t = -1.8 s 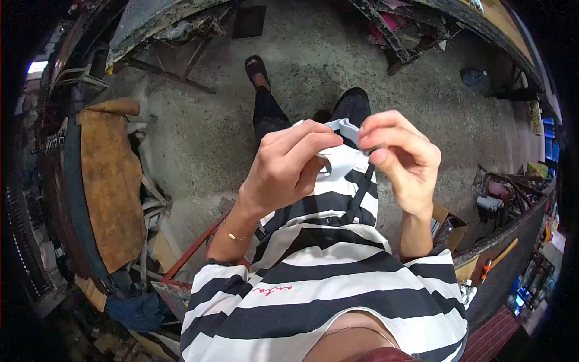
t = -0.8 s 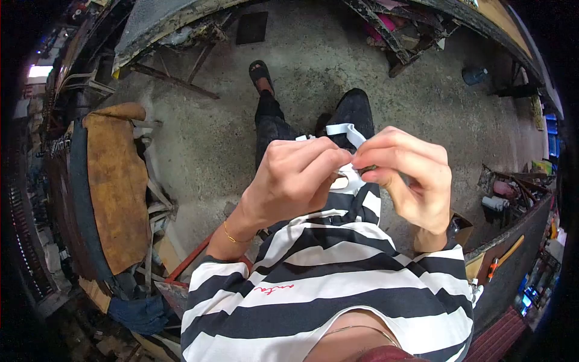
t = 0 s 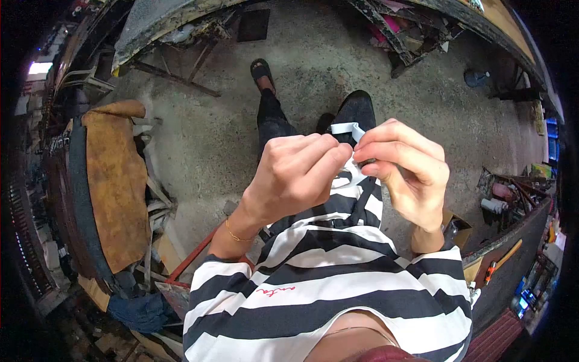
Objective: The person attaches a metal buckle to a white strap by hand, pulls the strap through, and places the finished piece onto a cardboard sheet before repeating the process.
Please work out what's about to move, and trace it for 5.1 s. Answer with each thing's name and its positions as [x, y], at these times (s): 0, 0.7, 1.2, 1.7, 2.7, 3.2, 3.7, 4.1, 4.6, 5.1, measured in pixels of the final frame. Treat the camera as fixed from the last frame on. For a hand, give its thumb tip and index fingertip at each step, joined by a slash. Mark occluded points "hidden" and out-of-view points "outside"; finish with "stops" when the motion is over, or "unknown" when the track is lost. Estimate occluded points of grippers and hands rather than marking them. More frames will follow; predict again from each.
white strap with metal buckle: [354, 172] [368, 156] [370, 164] [354, 169] [349, 171] [348, 171] [359, 176] [347, 164] [354, 171] [354, 170]
small dark gray piece: [365, 163] [404, 134] [383, 175] [368, 163] [367, 163] [360, 153] [373, 182] [371, 148] [369, 158] [370, 159]
left hand: [332, 160]/[343, 148] [329, 151]/[351, 140] [342, 156]/[361, 149] [334, 160]/[348, 149] [318, 162]/[338, 154] [329, 167]/[341, 152] [328, 168]/[349, 161] [325, 156]/[340, 146] [335, 162]/[349, 154] [329, 159]/[351, 149]
right hand: [364, 167]/[360, 155] [410, 149]/[403, 125] [380, 183]/[380, 164] [360, 168]/[363, 158] [361, 172]/[359, 160] [351, 163]/[355, 151] [375, 184]/[371, 176] [364, 152]/[359, 145] [364, 158]/[363, 150] [373, 173]/[371, 162]

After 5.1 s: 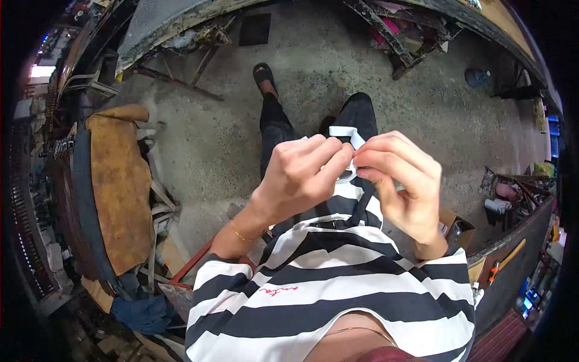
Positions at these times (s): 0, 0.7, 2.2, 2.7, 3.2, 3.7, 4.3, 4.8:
white strap with metal buckle: [351, 170] [352, 166] [366, 166] [361, 164] [362, 169] [367, 168] [364, 169] [378, 168]
small dark gray piece: [365, 158] [366, 160] [382, 152] [376, 154] [378, 167] [386, 148] [381, 159] [421, 149]
left hand: [326, 160]/[347, 149] [331, 159]/[348, 150] [340, 156]/[355, 148] [345, 154]/[357, 146] [341, 158]/[356, 151] [344, 160]/[358, 153] [348, 161]/[358, 153] [346, 160]/[366, 151]
right hand: [369, 172]/[366, 161] [362, 162]/[366, 152] [377, 154]/[372, 157] [371, 156]/[372, 148] [378, 169]/[377, 156] [382, 151]/[373, 149] [372, 163]/[378, 155] [416, 161]/[418, 135]

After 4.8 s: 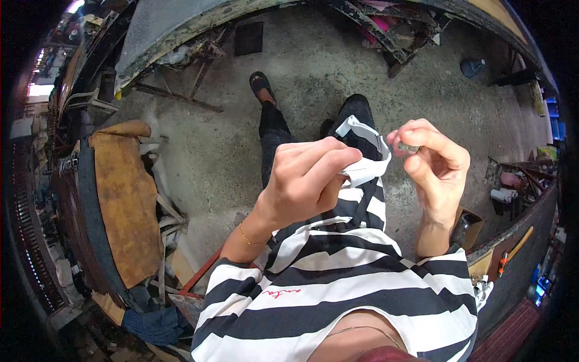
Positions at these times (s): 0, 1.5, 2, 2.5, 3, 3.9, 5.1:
white strap with metal buckle: [367, 169] [360, 173] [362, 175] [359, 178] [362, 174] [370, 183] [363, 184]
left hand: [335, 164]/[353, 154] [334, 163]/[348, 157] [342, 167]/[353, 157] [336, 170]/[354, 162] [341, 165]/[356, 157] [343, 175]/[365, 165] [331, 178]/[355, 171]
right hand: [403, 160]/[403, 133] [374, 173]/[376, 170] [380, 172]/[372, 154] [379, 190]/[375, 178] [375, 173]/[379, 169] [394, 191]/[391, 179] [386, 185]/[381, 179]

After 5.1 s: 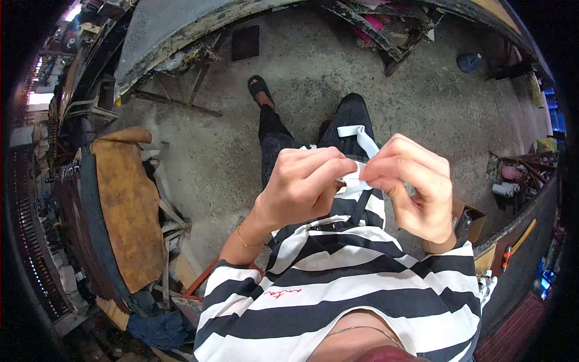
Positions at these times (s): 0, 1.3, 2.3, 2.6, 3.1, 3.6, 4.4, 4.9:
white strap with metal buckle: [355, 179] [349, 186] [360, 181] [360, 178] [366, 177] [362, 182] [365, 177] [363, 175]
left hand: [323, 175]/[346, 167] [329, 178]/[346, 170] [327, 173]/[347, 163] [337, 170]/[351, 161] [329, 171]/[349, 164] [332, 172]/[354, 165] [331, 171]/[352, 162] [329, 168]/[350, 160]
right hand: [377, 179]/[371, 173] [368, 186]/[365, 179] [369, 169]/[364, 162] [375, 178]/[371, 161] [397, 175]/[395, 158] [385, 189]/[382, 176] [383, 169]/[382, 161] [377, 174]/[378, 164]

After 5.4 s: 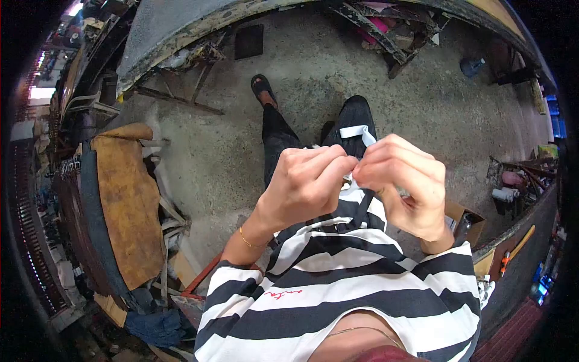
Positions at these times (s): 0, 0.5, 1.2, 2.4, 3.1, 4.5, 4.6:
white strap with metal buckle: [352, 181] [357, 172] [390, 158] [381, 176] [374, 192] [365, 206] [363, 204]
small dark gray piece: [378, 167] [372, 162] [432, 153] hidden hidden hidden hidden
left hand: [339, 171]/[347, 164] [330, 164]/[344, 153] [357, 159]/[381, 137] [353, 169]/[372, 161] [359, 188]/[371, 185] [350, 199]/[357, 196] [347, 197]/[355, 193]
right hand: [368, 180]/[365, 173] [373, 160]/[367, 149] [428, 158]/[432, 142] [390, 177]/[395, 163] [389, 191]/[388, 183] [374, 196]/[378, 197] [371, 194]/[376, 195]

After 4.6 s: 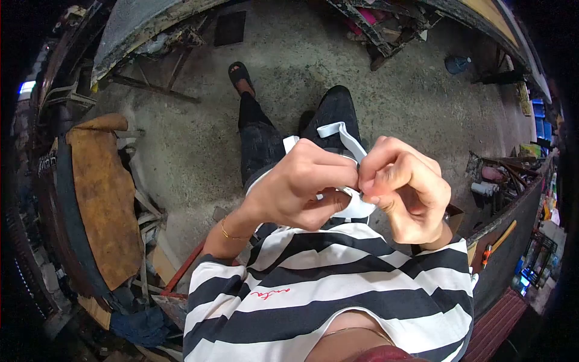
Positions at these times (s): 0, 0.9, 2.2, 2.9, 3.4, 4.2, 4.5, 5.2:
white strap with metal buckle: [356, 202] [357, 208] [352, 200] [351, 187] [355, 187] [354, 185] [353, 181] [354, 174]
small dark gray piece: hidden [364, 194] [358, 189] [363, 184] [366, 179] [363, 176] hidden hidden
left hand: [336, 194]/[347, 190] [337, 201]/[348, 195] [330, 195]/[341, 187] [330, 180]/[341, 173] [328, 181]/[347, 171] [331, 174]/[342, 169] [328, 175]/[345, 166] [325, 170]/[339, 161]
right hand: [366, 192]/[373, 193] [367, 198]/[374, 193] [361, 192]/[368, 191] [370, 186]/[372, 185] [379, 174]/[383, 168] [366, 171]/[373, 174] [378, 181]/[385, 175] [369, 162]/[373, 149]

